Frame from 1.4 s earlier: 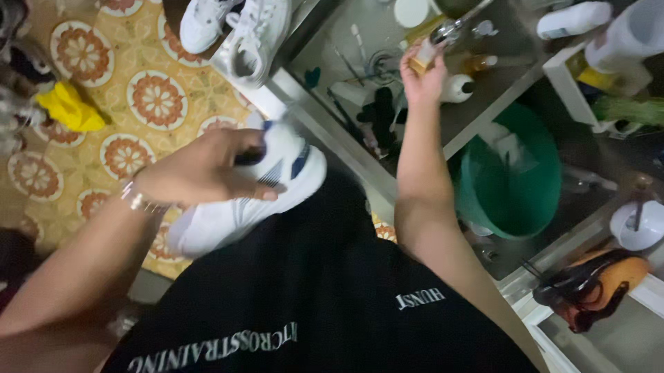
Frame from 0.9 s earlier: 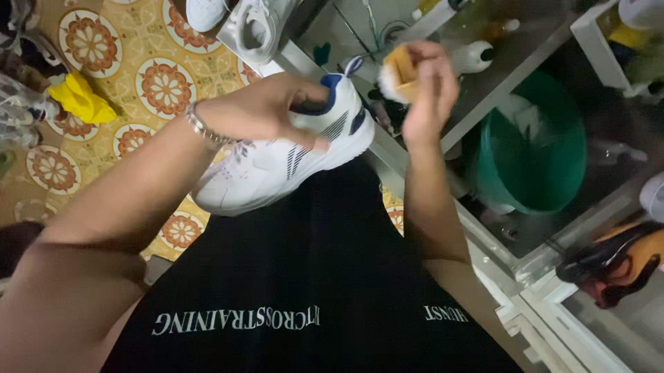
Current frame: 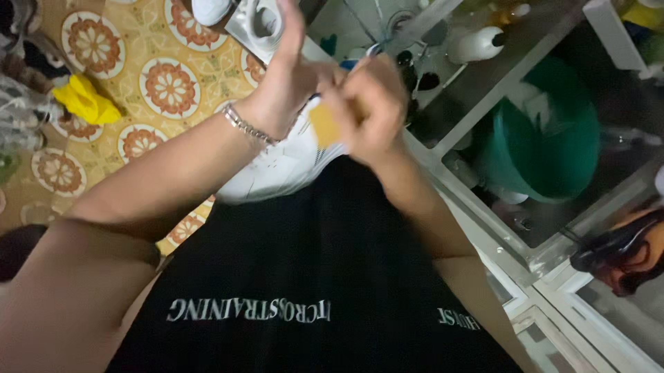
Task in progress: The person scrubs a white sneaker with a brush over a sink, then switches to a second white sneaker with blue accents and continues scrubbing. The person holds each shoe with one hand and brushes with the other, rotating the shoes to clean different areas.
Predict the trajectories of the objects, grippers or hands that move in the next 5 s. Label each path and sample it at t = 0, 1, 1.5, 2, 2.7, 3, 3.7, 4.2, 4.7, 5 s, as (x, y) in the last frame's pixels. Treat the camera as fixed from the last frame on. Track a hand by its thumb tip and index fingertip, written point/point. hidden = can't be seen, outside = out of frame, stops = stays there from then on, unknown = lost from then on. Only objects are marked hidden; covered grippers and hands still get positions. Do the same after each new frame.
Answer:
white sneaker with blue accents: (285, 161) (361, 104) (364, 105) (362, 105) (331, 112) (344, 83) (344, 36) (346, 45) (335, 34) (322, 26)
yellow wooden scrub brush: (332, 121) (405, 88) (389, 114) (369, 134) (404, 99) (441, 98) (349, 62) (319, 89) (361, 74) (436, 68)
left hand: (278, 5)/(352, 102) (367, 64)/(334, 66) (375, 68)/(344, 69) (370, 76)/(342, 75) (321, 92)/(299, 78) (324, 66)/(310, 75) (298, 64)/(324, 60) (297, 69)/(328, 62) (282, 58)/(322, 66) (275, 38)/(303, 44)
right hand: (344, 81)/(357, 84) (388, 67)/(406, 78) (381, 92)/(396, 99) (364, 105)/(383, 106) (416, 84)/(401, 84) (471, 87)/(434, 84) (343, 78)/(346, 58) (348, 90)/(340, 76) (358, 86)/(354, 73) (443, 63)/(452, 58)

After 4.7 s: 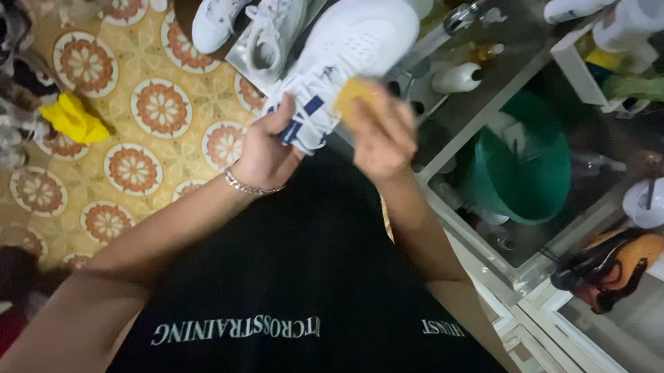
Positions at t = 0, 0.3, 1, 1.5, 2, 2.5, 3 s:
white sneaker with blue accents: (337, 73) (325, 63) (273, 179) (231, 179) outside outside outside
yellow wooden scrub brush: (356, 99) (424, 94) (382, 116) (382, 116) hidden hidden hidden
white sneaker with navy lining: (216, 23) (216, 23) (216, 23) (216, 23) (216, 23) outside outside
plain white sneaker: (273, 37) (273, 37) (273, 37) (273, 37) (273, 37) (273, 37) outside
plain white sneaker: hidden hidden outside outside outside outside (273, 9)
left hand: (288, 92)/(325, 100) (281, 73)/(306, 78) (256, 192)/(263, 180) (217, 182)/(229, 182) (145, 27)/(134, 15) (222, 6)/outside (221, 25)/(227, 27)
right hand: (356, 116)/(353, 105) (432, 93)/(440, 88) outside outside (325, 0)/outside outside (217, 67)/(223, 60)

